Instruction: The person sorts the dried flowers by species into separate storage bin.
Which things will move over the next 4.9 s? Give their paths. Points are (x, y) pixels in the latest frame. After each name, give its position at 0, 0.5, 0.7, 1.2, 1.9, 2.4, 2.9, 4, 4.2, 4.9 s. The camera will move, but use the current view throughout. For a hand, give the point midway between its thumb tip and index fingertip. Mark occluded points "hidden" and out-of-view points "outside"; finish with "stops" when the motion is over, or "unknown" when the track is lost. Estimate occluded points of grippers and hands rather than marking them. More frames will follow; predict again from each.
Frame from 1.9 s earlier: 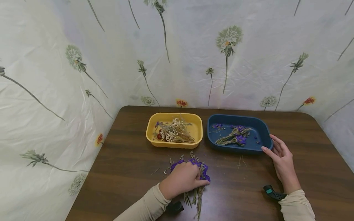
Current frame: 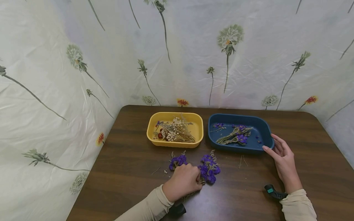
purple dried flower bunch: (205, 174) (206, 174) (207, 175) (207, 175) (210, 174) (211, 173) (211, 172) (211, 169) (208, 165) (207, 150)
purple dried flower bunch: (204, 182) (205, 181) (206, 178) (209, 180) (212, 179) (214, 176) (214, 173) stops
left hand: (203, 181) (202, 180) (202, 179) (207, 179) (212, 179) (213, 175) (215, 172) (217, 170) (214, 166) (212, 152)

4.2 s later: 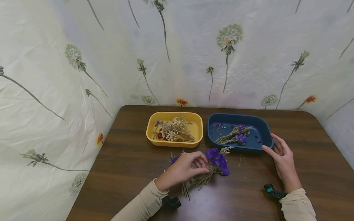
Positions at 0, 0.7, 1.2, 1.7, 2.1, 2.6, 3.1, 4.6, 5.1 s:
purple dried flower bunch: (208, 165) (206, 150) (211, 138) (217, 131) (224, 131) (233, 132) (237, 137) (240, 142) (241, 142)
left hand: (214, 166) (211, 151) (214, 140) (219, 134) (226, 133) (234, 134) (238, 136) (239, 136) (231, 136)

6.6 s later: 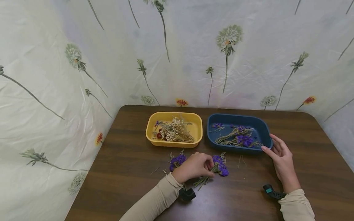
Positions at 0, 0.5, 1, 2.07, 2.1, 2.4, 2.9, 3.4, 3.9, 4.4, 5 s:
purple dried flower bunch: (214, 171) (214, 172) (215, 172) (215, 170) (215, 170) (215, 170) (215, 167) (215, 169) (218, 163) (218, 146) (222, 136)
left hand: (219, 170) (218, 173) (218, 174) (218, 171) (218, 171) (218, 171) (217, 167) (218, 169) (221, 163) (220, 147) (224, 136)

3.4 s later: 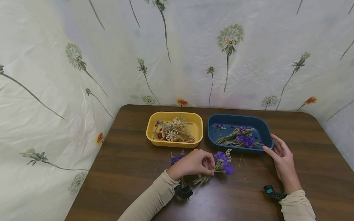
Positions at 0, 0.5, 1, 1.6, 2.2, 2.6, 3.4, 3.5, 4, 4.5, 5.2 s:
purple dried flower bunch: (216, 169) (219, 163) (219, 146) (222, 136) (232, 135) (236, 138) stops
left hand: (219, 169) (222, 163) (221, 148) (225, 136) (233, 134) (239, 136) (243, 137) (243, 137) (241, 136) (237, 132) (217, 131)

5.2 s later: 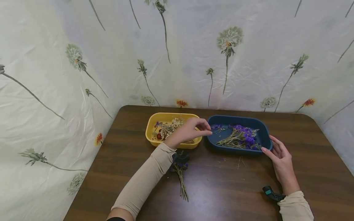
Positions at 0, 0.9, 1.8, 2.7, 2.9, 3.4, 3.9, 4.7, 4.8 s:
purple dried flower bunch: (180, 173) (180, 173) (182, 174) (186, 168) (187, 168) (187, 167) (188, 167) (191, 161) (192, 159)
left hand: (216, 132) (198, 154) (194, 169) (192, 166) (192, 166) (192, 166) (192, 165) (195, 160) (196, 158)

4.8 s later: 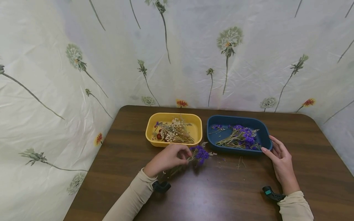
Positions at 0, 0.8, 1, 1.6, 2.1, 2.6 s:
purple dried flower bunch: (192, 159) (206, 144) (209, 139) (219, 131) (225, 129) (230, 131)
left hand: (196, 158) (208, 144) (212, 140) (222, 131) (227, 129) (233, 131)

